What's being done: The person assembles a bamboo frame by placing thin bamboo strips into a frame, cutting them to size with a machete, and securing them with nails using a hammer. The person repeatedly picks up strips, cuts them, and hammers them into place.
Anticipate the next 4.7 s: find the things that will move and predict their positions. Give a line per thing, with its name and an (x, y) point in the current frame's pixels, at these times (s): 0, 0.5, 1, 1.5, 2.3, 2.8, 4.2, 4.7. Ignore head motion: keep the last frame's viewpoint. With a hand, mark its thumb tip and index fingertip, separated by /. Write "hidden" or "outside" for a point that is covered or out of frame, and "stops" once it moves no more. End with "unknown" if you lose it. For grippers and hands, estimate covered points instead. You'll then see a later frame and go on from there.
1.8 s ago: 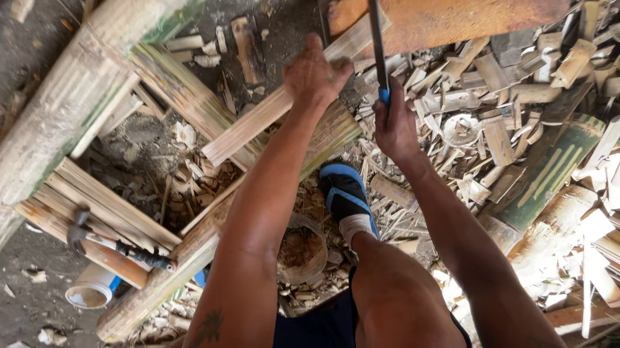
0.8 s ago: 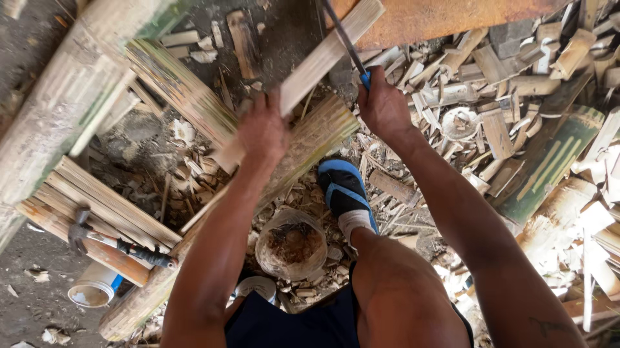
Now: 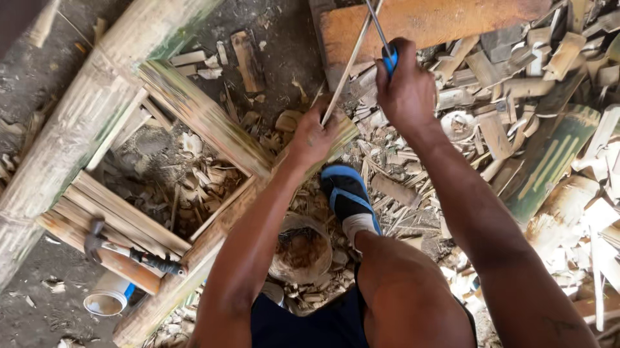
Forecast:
machete with blue handle: (378, 27) (355, 32) (380, 119) stops
claw hammer with black grip: (129, 252) (129, 252) (129, 252) (129, 252) (129, 252) (129, 252) (222, 261) (232, 247)
thin flat bamboo strip: (350, 66) (325, 94) (189, 141) (139, 239) (156, 234) (134, 239) stops
left hand: (336, 114)/(333, 115) (318, 120)/(305, 107) (180, 119)/(162, 103) (131, 288)/(121, 274) (145, 310)/(143, 309) (125, 310)/(119, 308) (212, 255)/(207, 249) (206, 257)/(183, 241)
right hand: (378, 69)/(389, 55) (368, 96)/(376, 94) (252, 162)/(246, 141) (186, 247)/(193, 240) (198, 240)/(200, 227) (183, 243)/(178, 225) (239, 267)/(238, 257) (257, 253)/(254, 243)

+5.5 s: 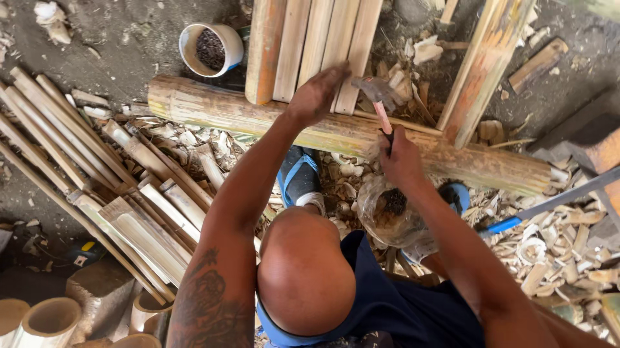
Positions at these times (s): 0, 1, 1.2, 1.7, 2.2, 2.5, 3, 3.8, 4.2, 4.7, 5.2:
claw hammer with black grip: (384, 118) (313, 67) (325, 66) (424, 12) outside outside outside (356, 52) (273, 171) stops
wide pale bamboo strip: (147, 242) (147, 242) (147, 242) (147, 242) (147, 242) (147, 242) (147, 242) (147, 242) (147, 242) (147, 242) (170, 225)
left hand: (332, 86)/(347, 66) (215, 32)/(208, 17) (238, 17)/(238, 9) unknown
right hand: (381, 140)/(392, 137) (320, 92)/(330, 91) (326, 94)/(335, 95) (416, 57)/(419, 51) (426, 16)/(428, 14) (415, 13)/(425, 3) (424, 15)/(425, 9) (367, 75)/(374, 53) (271, 159)/(262, 147) (287, 167)/(282, 155) (261, 169)/(254, 156)

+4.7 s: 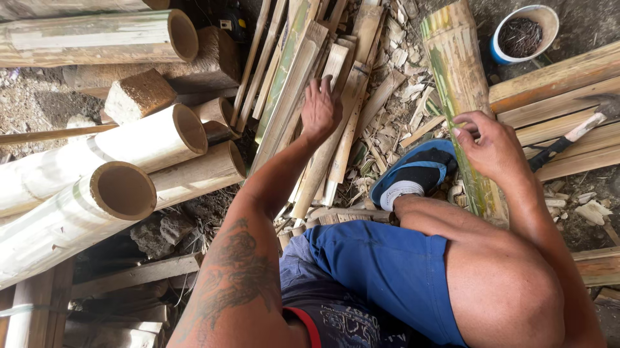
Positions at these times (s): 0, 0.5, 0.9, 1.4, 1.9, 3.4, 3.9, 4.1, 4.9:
long flat bamboo strip: (319, 130) (319, 130) (319, 130) (351, 71) (550, 115) (503, 138) (506, 137) (508, 139) (613, 217)
wide pale bamboo strip: (289, 95) (300, 92) (369, 136) (369, 136) (369, 136) (369, 136) (369, 136) (369, 136) hidden
left hand: (335, 96)/(326, 77) (314, 110)/(300, 80) (314, 105)/(304, 83) (368, 53)/(363, 7) (499, 113)/(502, 132) (457, 138)/(489, 153) (456, 141)/(485, 154) (456, 142)/(485, 155) (574, 237)/(605, 217)
right hand: (454, 132)/(454, 120) (449, 117)/(449, 101) (449, 117)/(451, 102) (494, 100)/(499, 82) (480, 160)/(486, 153) (450, 167)/(443, 176) (458, 167)/(454, 172) (458, 164)/(462, 163) (568, 286)/(569, 285)

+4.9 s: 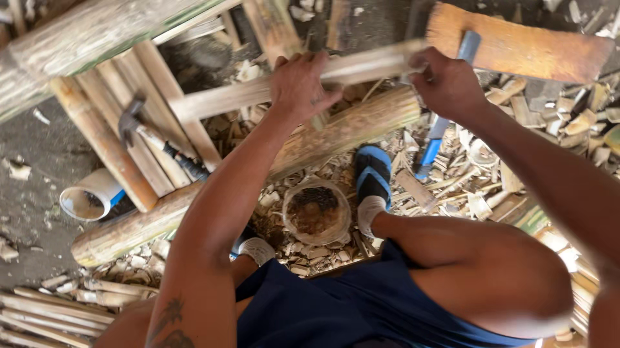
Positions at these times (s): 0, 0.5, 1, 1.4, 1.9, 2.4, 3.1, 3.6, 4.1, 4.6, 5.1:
machete with blue handle: (447, 108) (481, 80) (449, 41) (450, 44) (508, 27) (485, 18) (512, 17) (441, 92) stops
long flat bamboo strip: (300, 81) (379, 65) (389, 65) (396, 56) (443, 57) (457, 51) (465, 48) (387, 75) (243, 89) (211, 118) (217, 116)
left hand: (340, 93)/(321, 58) (416, 57)/(391, 33) (437, 63)/(418, 35) (434, 62)/(418, 33) (398, 106)/(398, 100) (421, 111)/(420, 99) (426, 105)/(423, 92) (362, 92)/(369, 59) (188, 80)/(213, 33) (109, 216)/(104, 217) (121, 232)/(122, 228)
right hand: (416, 80)/(420, 71) (441, 132)/(463, 129) (448, 90)/(457, 80) (446, 91)/(457, 81) (481, 61)/(495, 52) (477, 55)/(498, 42) (490, 57)/(501, 51) (454, 103)/(457, 99) (275, 123)/(276, 102) (232, 151)/(236, 144) (240, 151)/(247, 145)

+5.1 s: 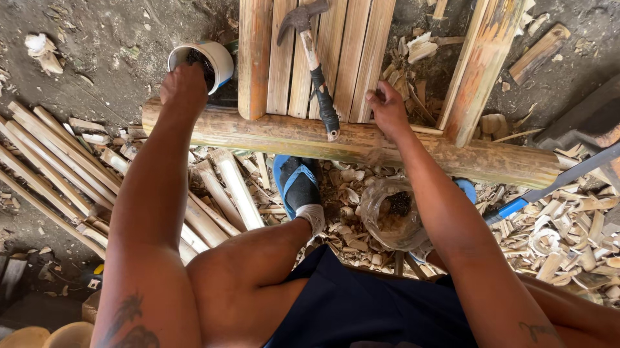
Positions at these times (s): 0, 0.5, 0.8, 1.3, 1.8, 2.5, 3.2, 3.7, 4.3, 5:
claw hammer with black grip: (316, 70) (316, 70) (316, 70) (353, 60) (427, 127) (406, 137) (417, 138) (402, 135) (325, 69) (335, 65)
left hand: (195, 84)/(195, 79) (194, 76)/(194, 70) (194, 70)/(187, 54) (298, 83)/(298, 83) (374, 113)/(379, 102) (372, 116)/(376, 107) (356, 104)/(383, 91) (358, 107)/(383, 84) (230, 24)/(229, 19) (220, 26)/(216, 21)
right hand: (367, 94)/(373, 92) (368, 94)/(372, 92) (372, 88)/(380, 76) (363, 109)/(367, 94) (433, 156)/(441, 149) (417, 159)/(424, 156) (425, 158)/(427, 152) (418, 158)/(423, 150) (334, 94)/(344, 88) (335, 93)/(344, 89)

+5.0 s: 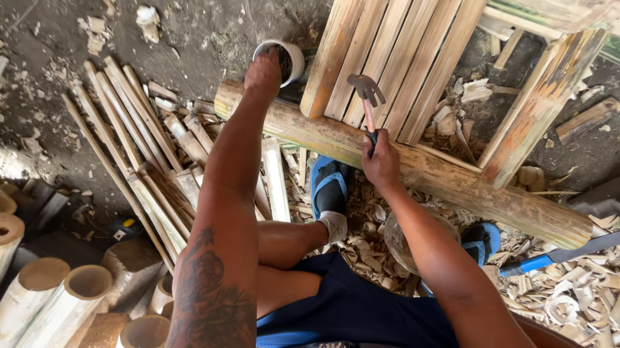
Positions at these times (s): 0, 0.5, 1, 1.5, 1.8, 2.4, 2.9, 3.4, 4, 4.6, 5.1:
claw hammer with black grip: (369, 116) (369, 118) (423, 118) (511, 57) (507, 44) (498, 55) (511, 47) (467, 80) (403, 203) stops
narrow split bamboo strip: hidden hidden hidden hidden hidden hidden hidden hidden (240, 191) (272, 226) (260, 209)
left hand: (274, 62)/(271, 57) (271, 59)/(271, 52) (423, 28)/(426, 19) (466, 18)/(457, 8) (470, 15)/(459, 11) (442, 90)/(440, 51) (440, 86)/(440, 47) (411, 83)/(401, 73) (294, 156)/(291, 157) (276, 207)/(272, 198) (295, 204)/(268, 193)
right hand: (365, 141)/(374, 139) (363, 142)/(373, 139) (416, 140)/(418, 137) (502, 85)/(507, 85) (496, 72)/(506, 69) (495, 70)/(500, 64) (494, 72)/(502, 57) (459, 113)/(471, 101) (347, 198)/(340, 186) (320, 224)/(315, 214) (329, 218)/(326, 206)

